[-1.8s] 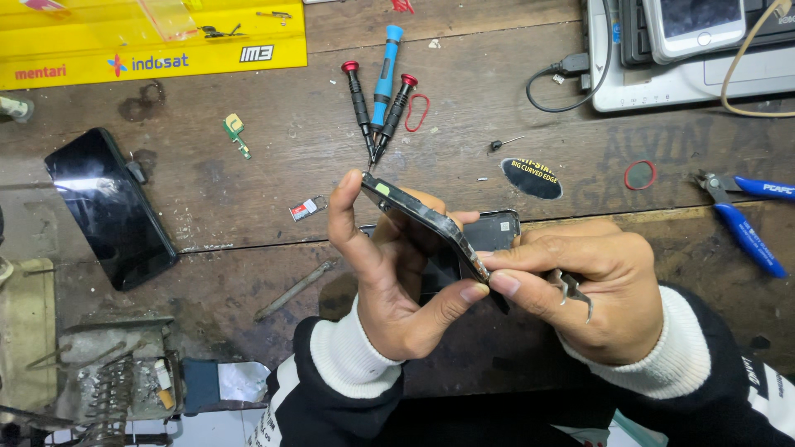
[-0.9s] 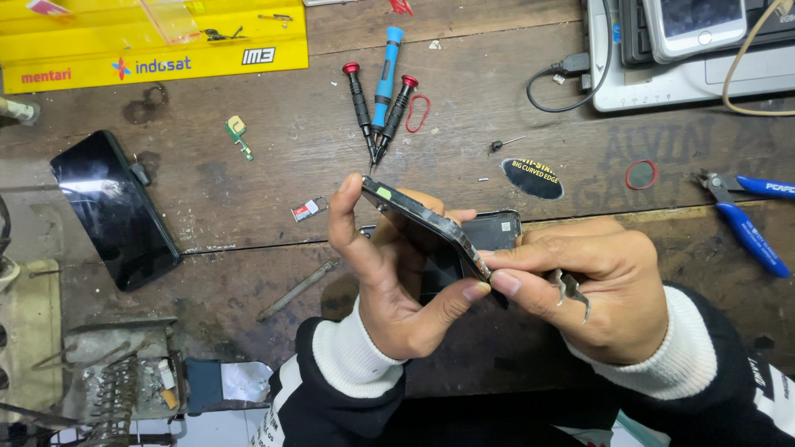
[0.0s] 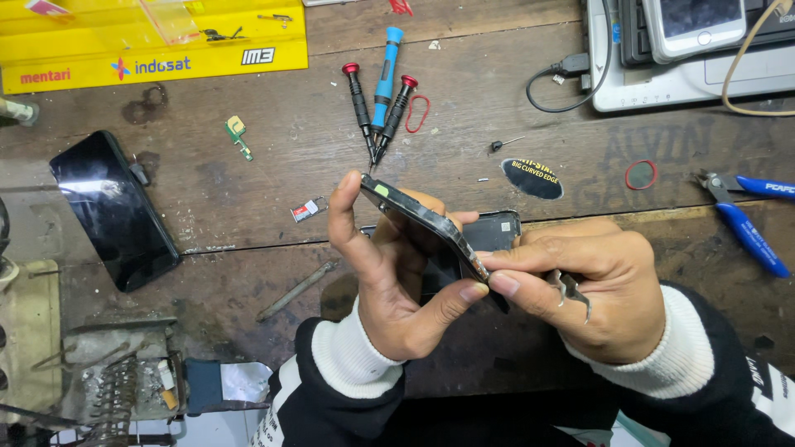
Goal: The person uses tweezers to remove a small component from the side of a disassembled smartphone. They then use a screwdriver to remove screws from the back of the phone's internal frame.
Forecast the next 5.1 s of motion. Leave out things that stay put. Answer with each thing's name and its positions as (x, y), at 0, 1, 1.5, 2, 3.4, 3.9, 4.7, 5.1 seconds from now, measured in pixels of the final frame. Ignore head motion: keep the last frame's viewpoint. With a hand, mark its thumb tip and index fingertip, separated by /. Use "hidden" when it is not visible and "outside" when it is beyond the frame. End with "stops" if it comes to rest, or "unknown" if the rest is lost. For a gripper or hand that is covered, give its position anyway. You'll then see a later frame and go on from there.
metal tweezers: (570, 289) (568, 289) (568, 289) (568, 289) (564, 286) (566, 287) (565, 285) (556, 271)

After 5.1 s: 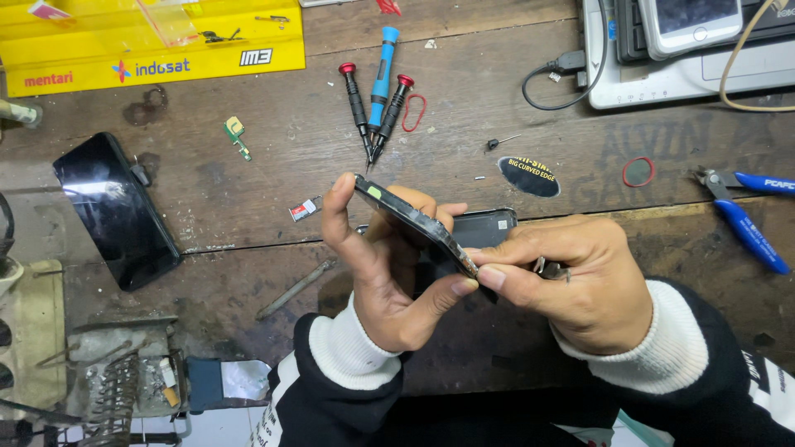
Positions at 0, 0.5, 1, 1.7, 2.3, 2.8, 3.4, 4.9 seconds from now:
disassembled smartphone with exposed battery: (425, 233) (425, 230) (425, 230) (429, 229) (437, 235) (442, 241) stops
metal tweezers: (550, 268) (577, 283) (576, 286) (579, 274) hidden hidden (494, 284) hidden
left hand: (466, 276)/(352, 183) (468, 276)/(350, 175) (469, 274)/(350, 176) (467, 270)/(351, 165) (446, 261)/(367, 143) (446, 258)/(383, 141) (442, 272)/(389, 141) (446, 280)/(378, 142)
right hand: (482, 275)/(472, 259) (484, 275)/(473, 255) (483, 275)/(475, 253) (479, 269)/(475, 248) (500, 267)/(481, 244) (485, 260)/(460, 244) (544, 255)/(529, 218) (506, 255)/(505, 241)

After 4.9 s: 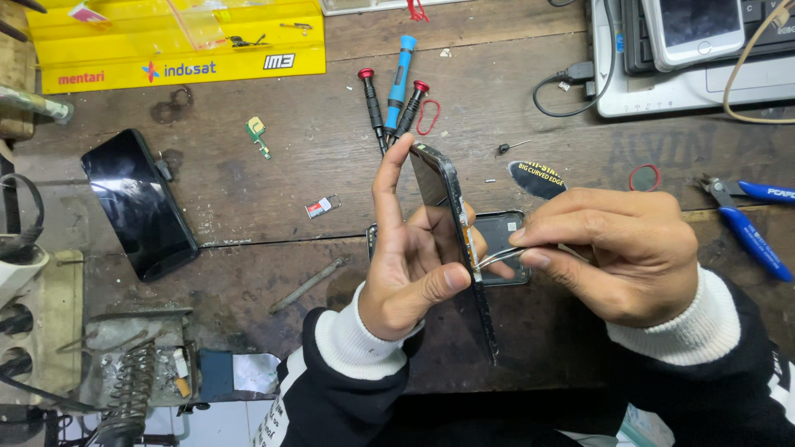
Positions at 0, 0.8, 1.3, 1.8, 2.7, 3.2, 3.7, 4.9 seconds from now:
disassembled smartphone with exposed battery: (458, 242) (383, 220) (370, 213) (374, 214) (290, 186) (266, 189) (299, 267) (336, 269)
metal tweezers: (519, 251) (535, 176) (509, 157) (509, 165) (538, 156) (524, 166) stops
tiny phone side component: (477, 267) (491, 173) (483, 163) hidden hidden hidden hidden hidden
left hand: (466, 275)/(400, 146) (381, 232)/(304, 130) (370, 224)/(292, 130) (374, 225)/(296, 132) (319, 188)/(206, 154) (310, 181)/(171, 177) (271, 300)/(291, 125) (360, 330)/(317, 144)
right hand: (522, 255)/(521, 241) (524, 173)/(526, 173) (511, 158)/(515, 150) (508, 166)/(511, 155) (533, 148)/(539, 135) (471, 297)/(452, 203) (492, 270)/(488, 177) (454, 351)/(454, 231)

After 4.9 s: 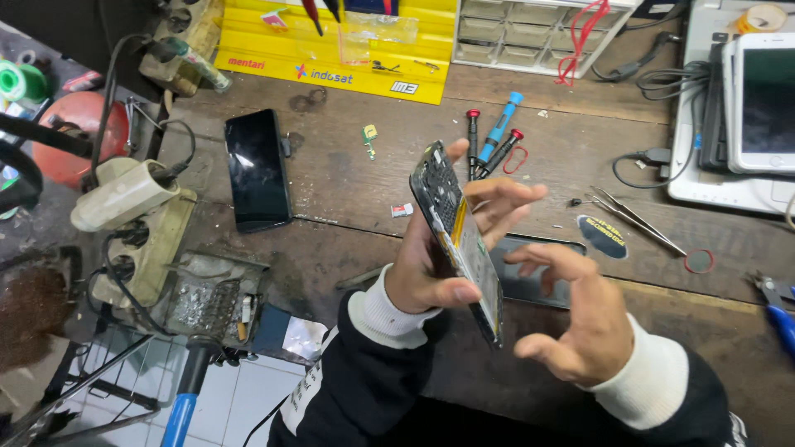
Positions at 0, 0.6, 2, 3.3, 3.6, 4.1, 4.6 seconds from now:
disassembled smartphone with exposed battery: (460, 242) (463, 224) (445, 237) (433, 212) (394, 191) stops
blue screwdriver: (496, 133) (496, 133) (496, 133) hidden (509, 134) (548, 127) (590, 120)
black screwdriver with red cap: (472, 142) (472, 142) (472, 142) (472, 142) (450, 123) (421, 138) (421, 138)
black screwdriver with red cap: (498, 155) (498, 155) (498, 155) hidden hidden (475, 169) (458, 151)
left hand: (478, 290)/(464, 147) (433, 256)/(450, 140) (399, 198)/(469, 142) (399, 175)/(447, 116) (353, 168)/(367, 104) (350, 165)/(370, 103) (355, 164)/(376, 103)
right hand: (518, 352)/(538, 251) (473, 320)/(531, 249) (594, 222)/(593, 215) (498, 153)/(493, 147) (517, 149)/(467, 141) (525, 148)/(478, 118) (487, 147)/(495, 138)

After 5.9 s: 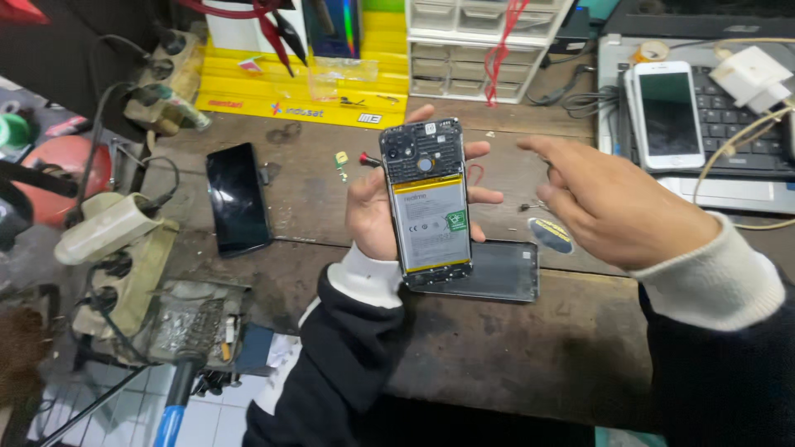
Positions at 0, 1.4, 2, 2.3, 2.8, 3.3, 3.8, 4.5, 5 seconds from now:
disassembled smartphone with exposed battery: (427, 205) (443, 218) (438, 214) (441, 213) (441, 213) (443, 215) (446, 215) stops
blue screwdriver: hidden (592, 128) (538, 134) (530, 132) (528, 133) (531, 133) (537, 133) (538, 138) (532, 137)
left hand: (378, 173)/(430, 110) (418, 215)/(465, 153) (421, 211)/(454, 149) (424, 211)/(460, 149) (429, 212)/(457, 148) (431, 210)/(460, 148) (433, 211)/(465, 150) (454, 213)/(464, 153) (457, 216)/(465, 152)
right hand: (543, 188)/(519, 143) (616, 173)/(613, 132) (592, 189)/(577, 164) (577, 185)/(562, 166) (563, 183)/(568, 157) (559, 190)/(543, 169) (563, 183)/(560, 163) (572, 170)/(534, 182) (550, 173)/(543, 159)

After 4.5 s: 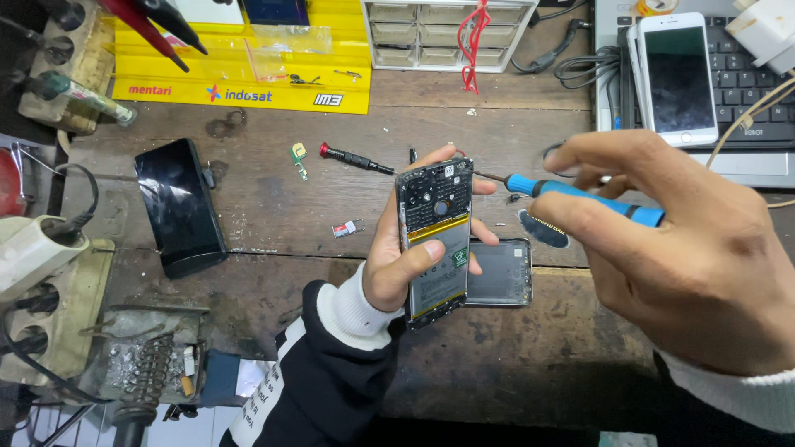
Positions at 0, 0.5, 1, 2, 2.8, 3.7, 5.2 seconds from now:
disassembled smartphone with exposed battery: (436, 241) (436, 240) (436, 240) (430, 241) (443, 264) (442, 265) (425, 283)
blue screwdriver: (568, 196) (565, 191) (565, 186) (578, 184) (618, 181) (596, 182) (543, 219)
left hand: (441, 245)/(450, 155) (445, 247)/(451, 155) (446, 244)/(450, 154) (418, 243)/(450, 147) (435, 275)/(477, 155) (438, 279)/(488, 165) (403, 281)/(443, 190)
right hand: (594, 189)/(543, 205) (564, 192)/(554, 173) (561, 194)/(554, 168) (578, 200)/(582, 168) (611, 188)/(620, 158) (589, 188)/(587, 166) (548, 234)/(551, 212)

